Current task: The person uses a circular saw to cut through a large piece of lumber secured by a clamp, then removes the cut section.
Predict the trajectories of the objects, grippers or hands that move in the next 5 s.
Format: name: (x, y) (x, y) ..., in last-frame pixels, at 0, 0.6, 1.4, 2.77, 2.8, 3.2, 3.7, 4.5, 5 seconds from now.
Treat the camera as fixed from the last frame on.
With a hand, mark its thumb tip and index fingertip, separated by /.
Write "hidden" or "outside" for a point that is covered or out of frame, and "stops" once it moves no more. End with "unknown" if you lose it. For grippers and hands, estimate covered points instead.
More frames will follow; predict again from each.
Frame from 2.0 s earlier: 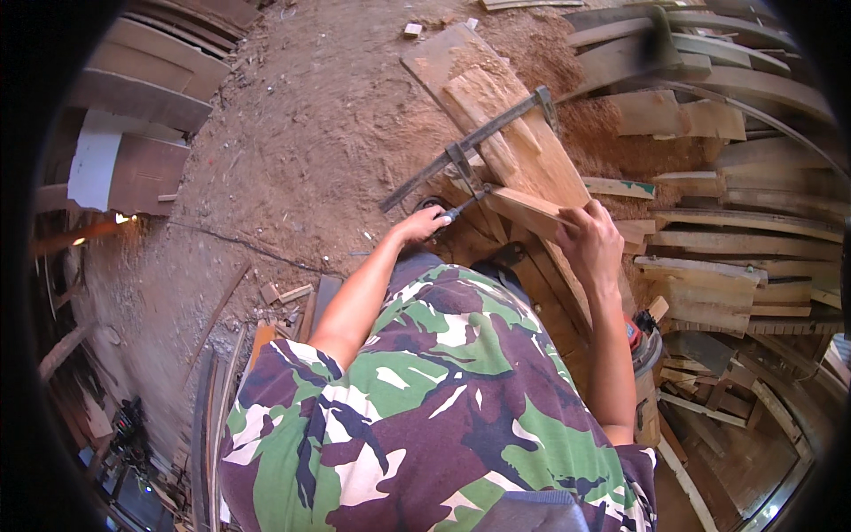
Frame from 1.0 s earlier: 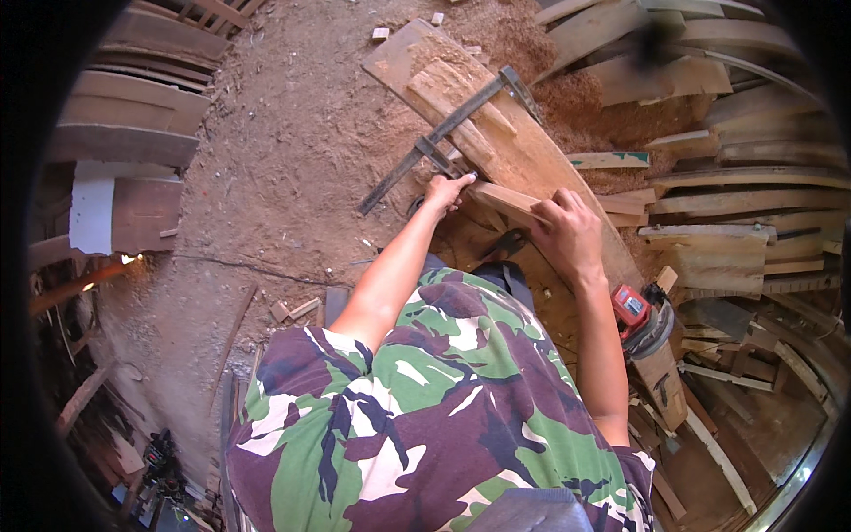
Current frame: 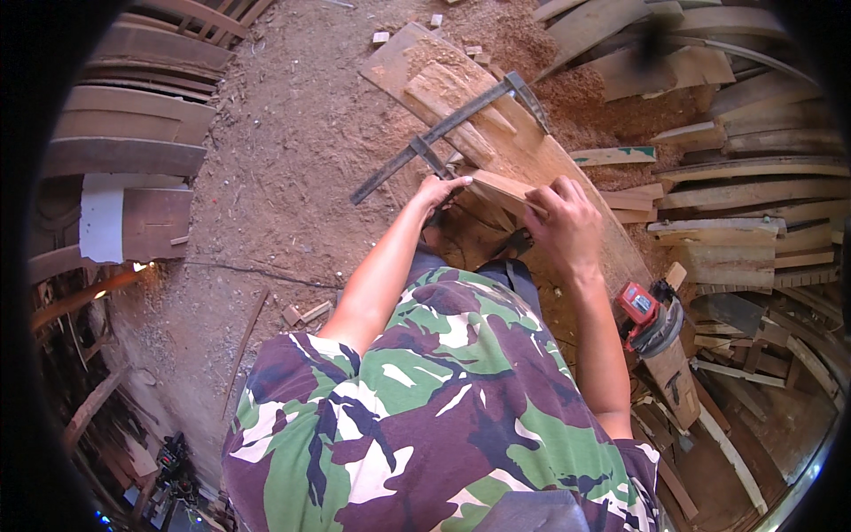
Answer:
short wooden block: (505, 192) (478, 170) (498, 177) (498, 177) (498, 177) (498, 177) (498, 177) (498, 177) (478, 169)
left hand: (471, 181)/(459, 189) (467, 186)/(463, 191) (460, 187)/(457, 194) (413, 156)/(413, 164) (413, 156)/(413, 164) (410, 156)/(408, 166) (412, 155)/(410, 163) (415, 174)/(407, 162) (451, 222)/(438, 230)
right hand: (530, 209)/(536, 203) (488, 169)/(490, 160) (441, 226)/(445, 222) (416, 213)/(426, 214) (413, 215)/(427, 213) (415, 220)/(415, 216) (425, 210)/(445, 208) (487, 198)/(535, 180) (484, 175)/(497, 158)

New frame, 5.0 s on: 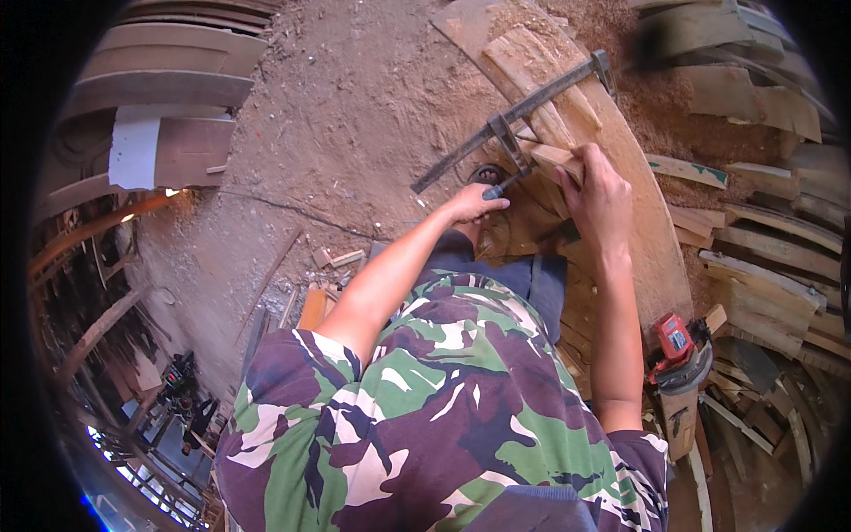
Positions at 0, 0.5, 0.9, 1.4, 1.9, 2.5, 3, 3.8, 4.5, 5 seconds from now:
metal bar clamp: (507, 118) (505, 115) (507, 119) (502, 119) (504, 115) (506, 116) (505, 113) (509, 91) (467, 102) (474, 103)
red and grey circular saw: (681, 351) (681, 351) (681, 351) (681, 351) (681, 351) (681, 351) (681, 351) (686, 354) (681, 333) (692, 320)
left hand: (508, 204)/(492, 209) (503, 201)/(491, 189) (498, 196)/(489, 186) (496, 202)/(493, 195) (498, 203)/(492, 210) (490, 199)/(485, 186) (484, 196)/(480, 185) (481, 182)/(482, 178) (462, 189)/(459, 188) (470, 181)/(461, 187)
right hand: (561, 171)/(579, 156) (553, 161)/(573, 149) (556, 161)/(574, 149) (553, 161)/(570, 150) (640, 142)/(607, 126) (654, 145)/(611, 128) (648, 257)/(632, 246) (665, 359)/(679, 364) (673, 333)/(677, 336) (680, 337)/(685, 335)

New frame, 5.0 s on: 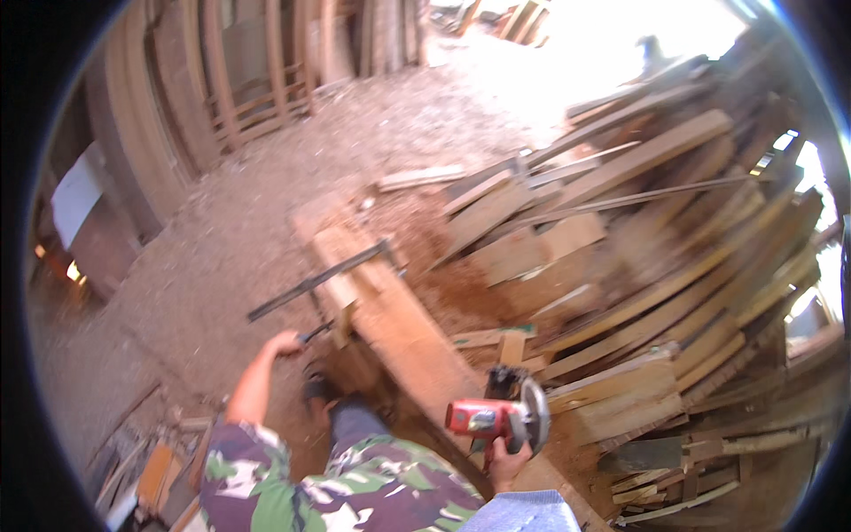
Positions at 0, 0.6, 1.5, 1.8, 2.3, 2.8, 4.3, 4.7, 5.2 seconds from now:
metal bar clamp: (315, 281) (338, 290) (313, 297) stops
red and grey circular saw: (503, 416) (413, 401) (365, 359) (368, 357) (362, 356) (362, 354) (362, 338) (360, 334) (357, 328)
left hand: (307, 349)/(300, 353) (320, 360)/(325, 364) (327, 335)/(324, 314) (328, 337)/(321, 315) (320, 332)/(315, 312) (320, 329)/(314, 305) (304, 313)/(303, 298) (302, 308)/(301, 296) (303, 304)/(302, 290)
right hand: (501, 438)/(506, 435) (427, 457)/(433, 439) (371, 391)/(371, 373) (367, 389)/(377, 372) (357, 386)/(367, 373) (356, 387)/(366, 371) (346, 393)/(349, 373) (344, 385)/(348, 370) (336, 384)/(342, 362)

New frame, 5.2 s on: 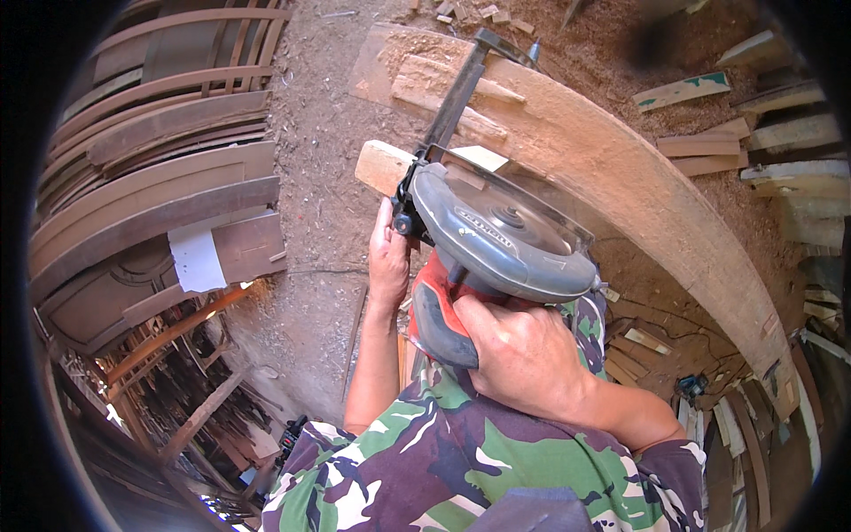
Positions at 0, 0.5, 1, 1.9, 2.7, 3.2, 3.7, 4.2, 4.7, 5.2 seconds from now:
red and grey circular saw: (473, 258) (464, 252) (456, 248) (442, 238) (384, 200) (319, 181) (329, 296) (253, 262) (210, 190) (199, 84)
left hand: (403, 217)/(396, 189) (392, 213)/(393, 186) (389, 208)/(392, 183) (380, 197)/(384, 175) (340, 180)/(344, 156) (288, 171)/(297, 150) (309, 268)/(300, 242) (244, 249)/(241, 226) (205, 174)/(206, 154) (193, 76)/(201, 58)
right hand: (482, 345)/(475, 321) (471, 338)/(465, 316) (460, 330)/(456, 313) (438, 320)/(440, 304) (374, 284)/(362, 253) (313, 250)/(301, 231) (313, 352)/(310, 332) (241, 320)/(235, 300) (181, 248)/(180, 234) (151, 139)/(155, 120)

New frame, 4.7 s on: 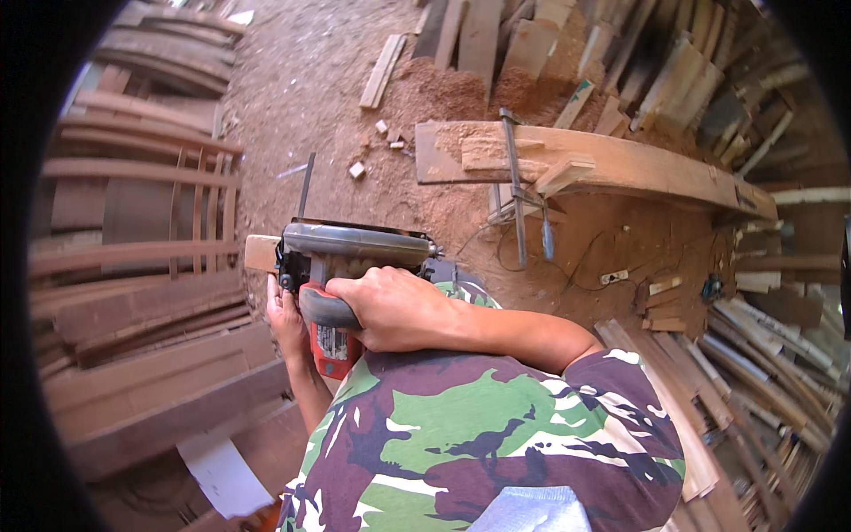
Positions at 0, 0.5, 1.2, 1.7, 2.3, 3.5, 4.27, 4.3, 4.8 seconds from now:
red and grey circular saw: (339, 271) (294, 153) (403, 70) (468, 116) (517, 135) (527, 129) (536, 128) (536, 128) (543, 128)
left hand: (287, 286)/(276, 267) (245, 169)/(248, 154) (397, 41)/(415, 31) (495, 92)/(520, 91) (543, 132)/(563, 146) (565, 130)/(580, 143) (575, 129)/(585, 144) (575, 129)/(584, 144) (581, 130)/(592, 145)
right hand: (351, 324)/(343, 304) (276, 171)/(278, 152) (356, 62)/(388, 54) (439, 84)/(460, 98) (507, 95)/(516, 112) (512, 86)/(531, 104) (522, 80)/(538, 100) (521, 79)/(538, 100) (530, 80)/(544, 100)

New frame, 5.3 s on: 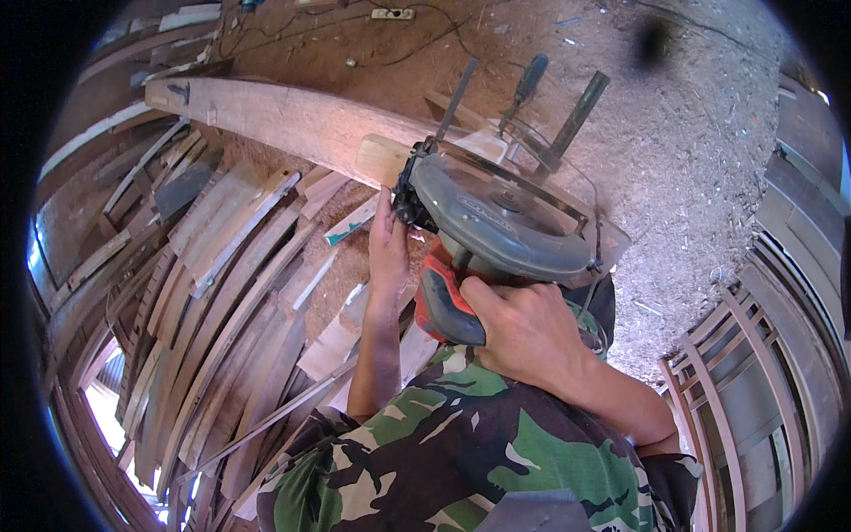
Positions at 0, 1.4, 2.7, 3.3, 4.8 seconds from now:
red and grey circular saw: (477, 241) (362, 175) (736, 306) (781, 126) (256, 62)
left hand: (403, 208)/(391, 179) (309, 196)/(321, 176) (672, 263)/(639, 223) (679, 84)/(610, 44) (324, 122)/(326, 155)
right hand: (482, 337)/(483, 304) (326, 244)/(319, 216) (740, 376)/(745, 354) (811, 207)/(810, 170) (245, 43)/(237, 56)

